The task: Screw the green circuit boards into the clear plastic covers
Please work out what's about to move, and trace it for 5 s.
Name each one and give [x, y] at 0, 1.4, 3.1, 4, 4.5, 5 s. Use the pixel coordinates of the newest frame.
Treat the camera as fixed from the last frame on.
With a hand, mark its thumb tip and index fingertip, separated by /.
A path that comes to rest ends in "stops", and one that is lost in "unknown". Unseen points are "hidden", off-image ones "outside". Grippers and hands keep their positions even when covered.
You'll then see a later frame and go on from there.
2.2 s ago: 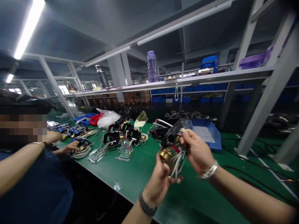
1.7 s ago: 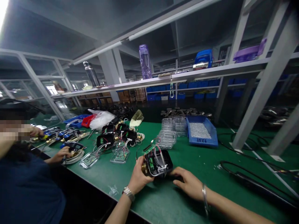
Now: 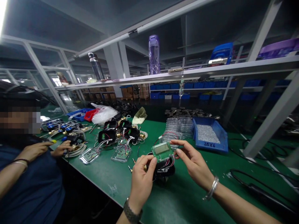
green circuit board: [162, 150] [182, 216] [175, 203] hidden hidden hidden
clear plastic cover: hidden hidden [217, 184] outside stops
black electric screwdriver: [271, 202] [271, 202] [271, 202] [297, 198] [292, 155] [271, 154]
left hand: [155, 159]/[157, 159] outside/[178, 204] [181, 219]/[178, 219] unknown
right hand: [176, 150]/[172, 143] [188, 222]/[183, 222] [227, 179]/[214, 178] [287, 204]/[293, 202] [258, 146]/[261, 145] [243, 148]/[246, 147]

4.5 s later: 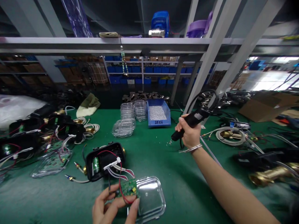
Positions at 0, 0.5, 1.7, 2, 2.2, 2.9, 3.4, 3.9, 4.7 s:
green circuit board: hidden hidden [130, 189] [131, 192] [133, 188] [141, 184] [153, 194] [154, 191] [154, 195]
clear plastic cover: [150, 198] [150, 198] [150, 198] [150, 198] [150, 198] [150, 198] [150, 198] [150, 198] [157, 199]
black electric screwdriver: [192, 122] [181, 125] [179, 158] [189, 155] [200, 153] [221, 159] [213, 157] [199, 162] [184, 174]
right hand: [180, 118]/[183, 117] [172, 122]/[175, 121] [175, 154]/[175, 147] [187, 145]/[184, 139] [221, 142]/[205, 133] [247, 144]/[238, 137] [223, 146]/[218, 141] [196, 160]/[200, 152] [177, 176]/[180, 165]

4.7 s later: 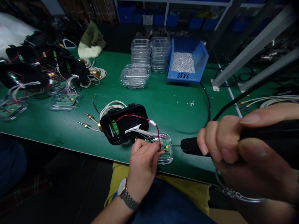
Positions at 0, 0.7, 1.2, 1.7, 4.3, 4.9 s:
green circuit board: [163, 148] [162, 149] [161, 147] [159, 145] [144, 153] [147, 155]
black electric screwdriver: [245, 142] [216, 139] [276, 74] [225, 64] [129, 160] hidden
left hand: [162, 151]/[164, 153] [161, 149]/[161, 155] [160, 150]/[161, 148] [158, 151]/[157, 148] [147, 153]/[143, 141] [151, 163]/[139, 141]
right hand: [243, 145]/[262, 126] [181, 141]/[196, 130] unknown

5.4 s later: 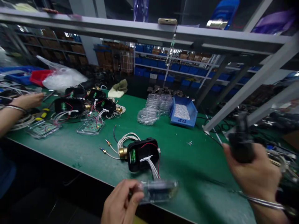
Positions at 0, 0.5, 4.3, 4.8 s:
green circuit board: [158, 192] [145, 167] hidden hidden
clear plastic cover: [157, 191] [143, 172] hidden [63, 159]
black electric screwdriver: [197, 158] [208, 159] [221, 169] [221, 169]
black meter housing with brass pipe and cables: hidden hidden outside [223, 158]
left hand: [139, 190]/[141, 190] [119, 163]/[123, 170] unknown

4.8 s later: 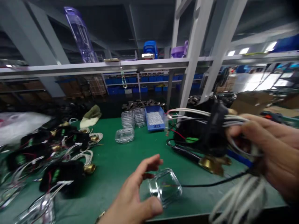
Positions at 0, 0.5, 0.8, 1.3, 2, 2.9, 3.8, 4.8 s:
black electric screwdriver: [189, 155] [189, 155] [189, 155] [189, 155] [189, 155] [189, 155] [189, 155] [188, 146]
black meter housing with brass pipe and cables: [184, 150] [80, 141] [116, 163] [112, 166] stops
green circuit board: hidden [41, 134] [68, 143] [94, 152] [107, 158] [129, 207] [129, 202] [130, 199]
clear plastic cover: [165, 187] [165, 187] [165, 187] [165, 187] [165, 187] [165, 187] [164, 188] [141, 197]
left hand: [161, 199]/[158, 159] [97, 150]/[69, 139] [118, 174]/[104, 159] [109, 180]/[97, 162] [97, 177]/[102, 173] [122, 208]/[125, 206] [137, 211]/[135, 209] [133, 210]/[132, 209]

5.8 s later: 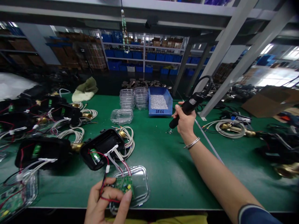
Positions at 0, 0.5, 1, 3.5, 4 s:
black electric screwdriver: [186, 109] [173, 140] [162, 156] hidden [184, 154]
green circuit board: [120, 187] [121, 186] [122, 184] [138, 182] [139, 187]
right hand: [176, 105]/[180, 103] [180, 121]/[179, 115] [172, 137]/[169, 126] unknown

